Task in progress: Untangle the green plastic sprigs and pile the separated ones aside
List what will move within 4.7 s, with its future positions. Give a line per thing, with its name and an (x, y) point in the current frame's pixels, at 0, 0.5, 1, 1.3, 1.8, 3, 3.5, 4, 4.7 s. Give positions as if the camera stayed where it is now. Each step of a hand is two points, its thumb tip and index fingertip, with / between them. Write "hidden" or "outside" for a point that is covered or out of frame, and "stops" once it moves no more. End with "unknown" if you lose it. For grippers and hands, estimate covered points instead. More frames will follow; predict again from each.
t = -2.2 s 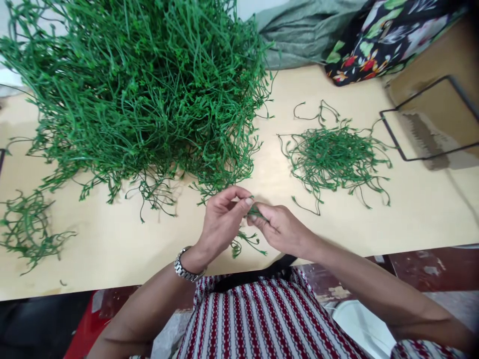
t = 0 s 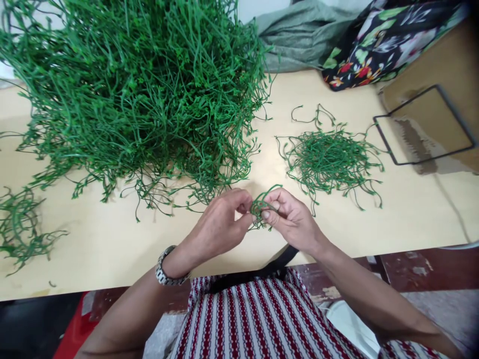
green plastic sprig: (260, 207) (247, 206) (249, 208) (248, 211) (253, 215) (257, 225) (254, 221) (248, 218) (252, 214)
left hand: (248, 214)/(249, 217) (248, 212)/(250, 206) (246, 212)/(249, 206) (243, 217)/(247, 213) (253, 232)/(250, 237) (251, 219)/(244, 221) (251, 227)/(247, 218) (248, 226)/(247, 228) (255, 224)/(256, 223)
right hand: (262, 211)/(265, 207) (257, 211)/(256, 206) (255, 215)/(245, 208) (253, 221)/(257, 226) (254, 228)/(260, 236) (253, 222)/(255, 227) (250, 222)/(255, 223) (254, 226)/(252, 222) (250, 232)/(240, 203)

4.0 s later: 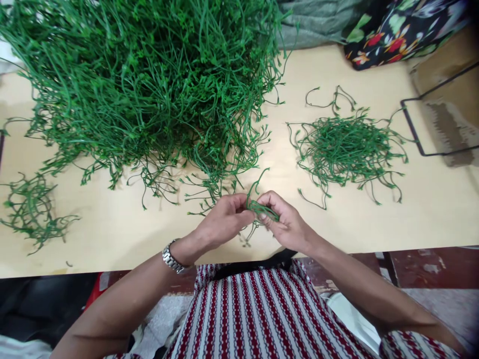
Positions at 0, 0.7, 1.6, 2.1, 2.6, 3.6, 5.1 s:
green plastic sprig: (254, 208) (259, 205) (237, 256) (242, 204) (244, 201) (201, 217) (210, 228)
left hand: (255, 217)/(253, 219) (262, 215)/(264, 214) (255, 248)/(239, 255) (251, 192)/(245, 194) (253, 188)/(250, 191) (208, 203)/(206, 215) (216, 232)/(212, 239)
right hand: (260, 217)/(259, 213) (257, 223)/(247, 193) (289, 212)/(287, 223) (310, 166)/(313, 135) (250, 208)/(242, 215) (303, 217)/(307, 229) (224, 236)/(218, 226)

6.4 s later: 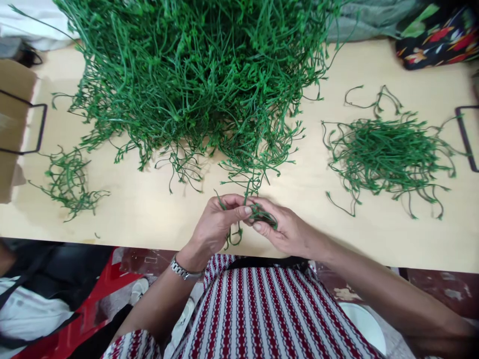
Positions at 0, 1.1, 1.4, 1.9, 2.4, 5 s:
green plastic sprig: (245, 211) (251, 208) (249, 207) (269, 216) (267, 233) (250, 211)
left hand: (258, 212)/(253, 209) (263, 208)/(257, 209) (260, 205)/(252, 204) (269, 232)/(259, 237) (275, 255)/(253, 263) (254, 210)/(230, 227)
right hand: (255, 224)/(245, 204) (251, 232)/(249, 198) (258, 222)/(258, 226) (298, 230)/(293, 244) (294, 250)/(305, 263) (291, 211)/(287, 213)

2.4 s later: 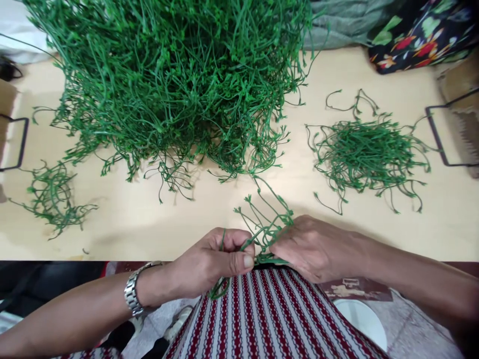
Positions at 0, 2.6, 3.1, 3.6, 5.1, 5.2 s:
green plastic sprig: (256, 239) (240, 218) outside hidden hidden hidden
green plastic sprig tuft: hidden (288, 208) (295, 205) (303, 201) (397, 147) (402, 126)
left hand: (262, 262)/(242, 271) (242, 217)/(219, 236) outside (153, 183)/(141, 161) (245, 191)/(256, 174) (224, 165)/(225, 146)
right hand: (283, 254)/(294, 267) (279, 215)/(276, 217) unknown

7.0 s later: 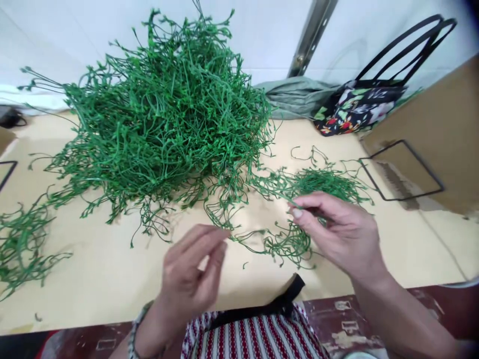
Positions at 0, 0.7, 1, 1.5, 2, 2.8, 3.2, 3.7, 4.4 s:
branching green plastic sprig: (275, 229) (237, 264) stops
left hand: (222, 240)/(233, 228) (239, 244)/(234, 242) (240, 240)/(232, 239) (236, 237)/(232, 240) (228, 254)/(229, 262) (246, 235)/(242, 229) (246, 234)/(241, 231) (252, 233)/(243, 232) (248, 228)/(244, 228)
right hand: (294, 216)/(289, 207) (257, 275)/(249, 261) (250, 255)/(247, 258) (249, 244)/(246, 242) (273, 226)/(269, 199) (268, 220)/(255, 217) (252, 260)/(244, 190) (255, 250)/(245, 197) (259, 234)/(249, 228)

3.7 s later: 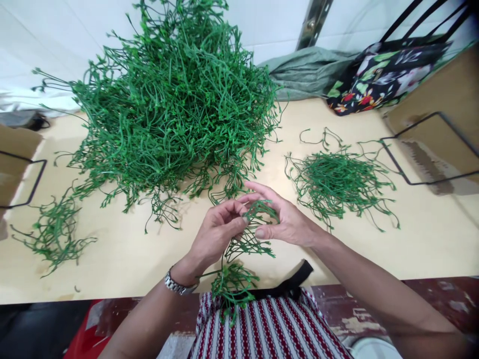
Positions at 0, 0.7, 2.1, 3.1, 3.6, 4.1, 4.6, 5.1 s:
branching green plastic sprig: (245, 249) (242, 250) (243, 254) (238, 262) (227, 249) (232, 255) (242, 253) (243, 249)
green plastic sprig tuft: hidden (267, 210) (262, 215) (260, 216) (289, 204) hidden hidden hidden
left hand: (252, 219)/(245, 219) (249, 215)/(245, 215) (256, 216)/(252, 218) (256, 211)/(248, 218) (228, 205)/(221, 212) (241, 194)/(234, 202) (248, 179)/(241, 186) (246, 193)/(243, 190)
right hand: (255, 236)/(246, 184) (261, 221)/(252, 215) (250, 230)/(249, 219) (253, 225)/(248, 228) (281, 209)/(283, 211) (330, 180)/(358, 141) (236, 252)/(247, 179) (246, 226)/(250, 231)

